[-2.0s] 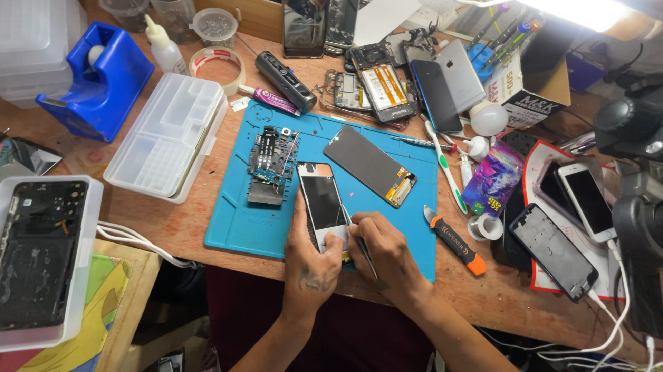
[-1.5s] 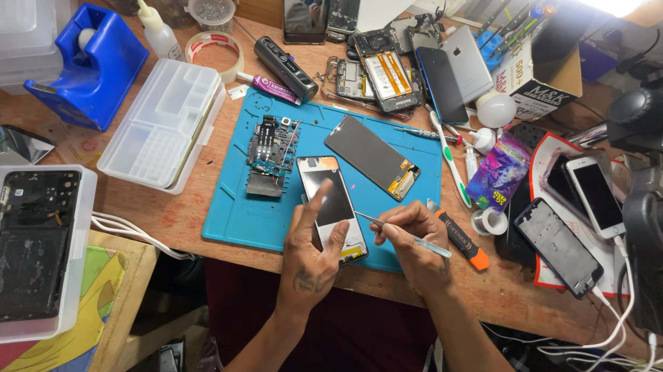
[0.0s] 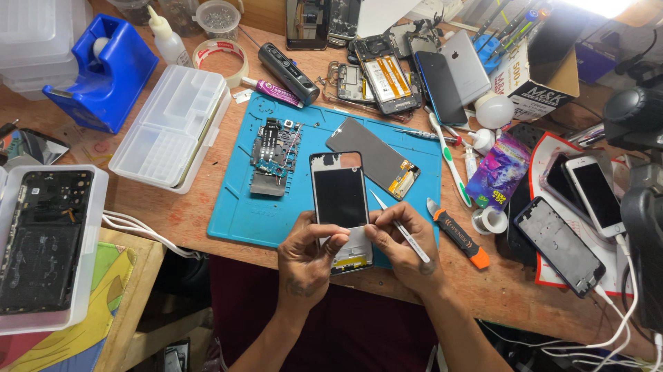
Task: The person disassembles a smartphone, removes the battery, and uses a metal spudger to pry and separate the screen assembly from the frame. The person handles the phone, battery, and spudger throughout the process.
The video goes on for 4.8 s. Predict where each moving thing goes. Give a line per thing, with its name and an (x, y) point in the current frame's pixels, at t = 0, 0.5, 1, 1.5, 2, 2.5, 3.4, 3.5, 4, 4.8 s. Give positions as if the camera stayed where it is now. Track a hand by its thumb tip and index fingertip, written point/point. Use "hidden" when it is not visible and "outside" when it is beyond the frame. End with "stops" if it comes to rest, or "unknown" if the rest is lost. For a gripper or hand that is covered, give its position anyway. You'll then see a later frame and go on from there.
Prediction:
smartphone midframe with black panel: (342, 212) (356, 210) (330, 225) (326, 217) (326, 216) (328, 218) (334, 212) stops
metal tweezers: (402, 228) (416, 225) (382, 238) (394, 244) (415, 272) (432, 275) (406, 281) (403, 285) (396, 292) (393, 286)
left hand: (347, 239)/(350, 235) (313, 238)/(319, 247) (338, 237)/(334, 221) (335, 227)/(330, 212) (335, 226)/(331, 216) (336, 225)/(334, 219) (337, 223)/(333, 207) stops
right hand: (373, 230)/(381, 222) (391, 227)/(398, 224) (358, 235)/(365, 233) (384, 234)/(363, 215) (393, 256)/(397, 236) (415, 265)/(416, 241) (390, 263)/(392, 260) (384, 264)/(390, 266) (375, 267)/(386, 272) (374, 262)/(382, 268)

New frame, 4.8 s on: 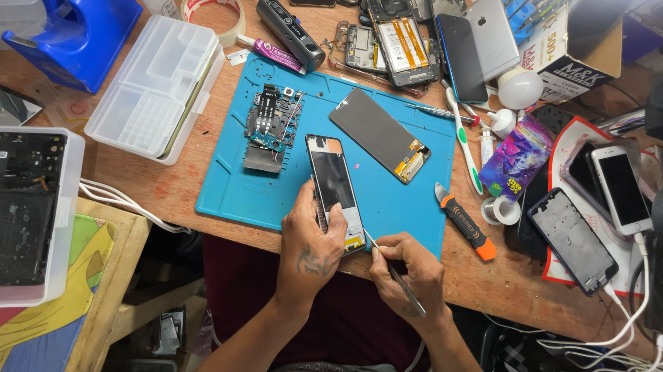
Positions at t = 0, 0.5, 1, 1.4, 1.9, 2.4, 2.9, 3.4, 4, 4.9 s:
metal tweezers: (395, 274) (390, 263) (388, 263) (387, 263) (385, 257) (380, 245) (374, 239) (373, 237) (376, 234) (389, 223)
left hand: (340, 205)/(337, 184) (341, 205)/(336, 184) (340, 206)/(337, 187) (338, 205)/(335, 184) (338, 205)/(334, 182) (337, 206)/(333, 182) (337, 206)/(334, 185) (336, 208)/(332, 189) (337, 209)/(332, 185) (338, 206)/(316, 168)
right hand: (376, 247)/(385, 254) (372, 239)/(382, 246) (372, 239)/(382, 245) (372, 240)/(383, 246) (367, 235)/(379, 239) (363, 226)/(373, 226) (360, 223)/(370, 222) (358, 222)/(370, 221) (359, 216)/(369, 216) (371, 210)/(376, 203)

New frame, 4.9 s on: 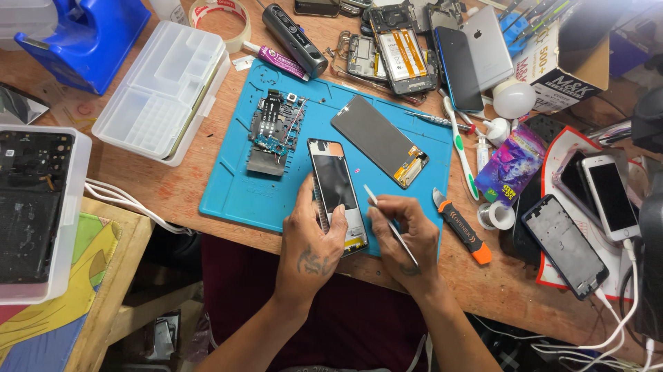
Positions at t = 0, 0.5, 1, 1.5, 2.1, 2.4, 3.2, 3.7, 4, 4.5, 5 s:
smartphone midframe with black panel: (338, 195) (347, 208) (347, 210) (347, 209) (317, 199) (316, 199) (334, 192) (342, 193) stops
metal tweezers: (391, 225) (400, 210) (405, 216) (408, 216) (384, 201) (373, 203) (421, 298) (422, 254) (412, 247) (407, 248) (400, 255)
left hand: (341, 208)/(319, 171) (341, 227)/(327, 181) (343, 231)/(330, 187) (342, 228)/(330, 186) (318, 219)/(296, 179) (315, 219)/(294, 178) (333, 208)/(318, 166) (344, 206)/(326, 165) (345, 203)/(325, 163) (346, 203)/(323, 161) (345, 201)/(311, 156)
right hand: (373, 212)/(378, 205) (362, 217)/(373, 202) (370, 210)/(384, 211) (378, 206)/(390, 207) (359, 202)/(369, 193) (359, 200)/(361, 194) (413, 286)/(373, 257) (398, 226)/(389, 229) (389, 228)/(387, 221) (391, 230)/(394, 228) (381, 236)/(390, 239)

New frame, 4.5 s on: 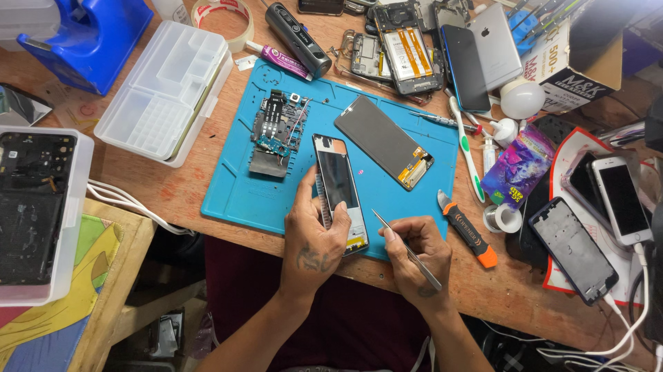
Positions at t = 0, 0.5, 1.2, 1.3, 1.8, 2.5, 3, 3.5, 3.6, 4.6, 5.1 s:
metal tweezers: (407, 250) (400, 257) (397, 256) (397, 256) (392, 248) (386, 256) (384, 248) (386, 240) (388, 239) (383, 229) (381, 224)
left hand: (345, 205)/(322, 162) (344, 203)/(310, 156) (344, 208)/(310, 150) (345, 207)/(310, 147) (344, 207)/(310, 149) (343, 207)/(310, 150) (340, 206)/(307, 147) (342, 207)/(309, 150) stops
right hand: (391, 232)/(394, 229) (381, 237)/(390, 241) (377, 238)/(388, 243) (377, 237)/(388, 244) (374, 231)/(382, 233) (373, 240)/(381, 239) (372, 229)/(380, 232) (373, 222)/(379, 223) (373, 222)/(379, 221) (369, 214)/(376, 212) (367, 211)/(374, 210)

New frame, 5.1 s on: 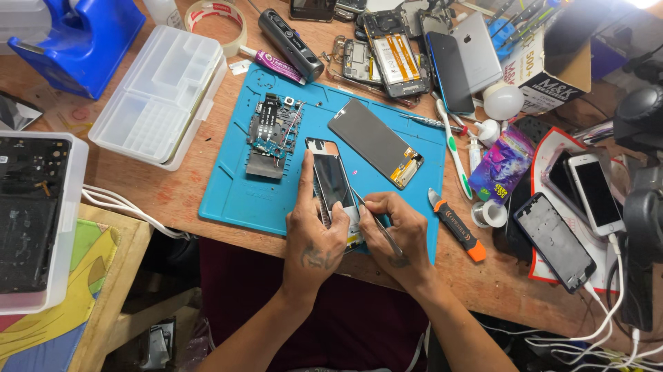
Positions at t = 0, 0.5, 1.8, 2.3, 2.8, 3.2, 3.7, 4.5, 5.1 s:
smartphone midframe with black panel: (335, 193) (334, 195) (336, 194) (336, 195) (336, 196) (338, 195) (347, 199) (345, 217) (346, 217)
metal tweezers: (377, 222) (371, 230) (371, 224) (370, 222) (373, 227) (367, 213) (373, 226) (376, 247) (381, 246)
left hand: (338, 208)/(305, 155) (341, 205)/(305, 147) (342, 205)/(308, 149) (340, 211)/(307, 157) (341, 213)/(305, 159) (343, 211)/(305, 156) (342, 167)/(323, 155) (332, 184)/(329, 153) (335, 202)/(318, 139)
right hand: (364, 210)/(370, 209) (360, 221)/(371, 220) (359, 217)/(368, 214) (361, 216)/(369, 213) (363, 222)/(371, 218) (360, 211)/(366, 204) (365, 220)/(371, 218) (365, 238)/(375, 234) (369, 232)/(377, 230)

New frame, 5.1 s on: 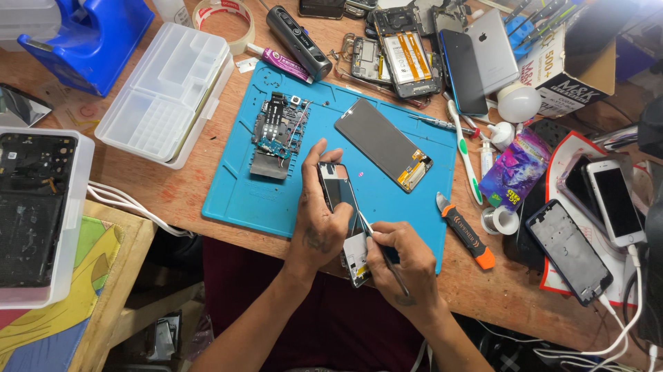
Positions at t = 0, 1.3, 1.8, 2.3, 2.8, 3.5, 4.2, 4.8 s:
metal tweezers: (382, 252) (386, 233) (385, 230) (380, 216) (382, 217) (383, 213) (385, 222) (380, 248)
right hand: (371, 238)/(379, 236) (371, 219)/(376, 220) (369, 215)/(372, 213) (366, 205)/(370, 204) (368, 204)/(372, 207) (368, 199)/(370, 200) (369, 211)/(375, 207) (367, 235)/(377, 232)

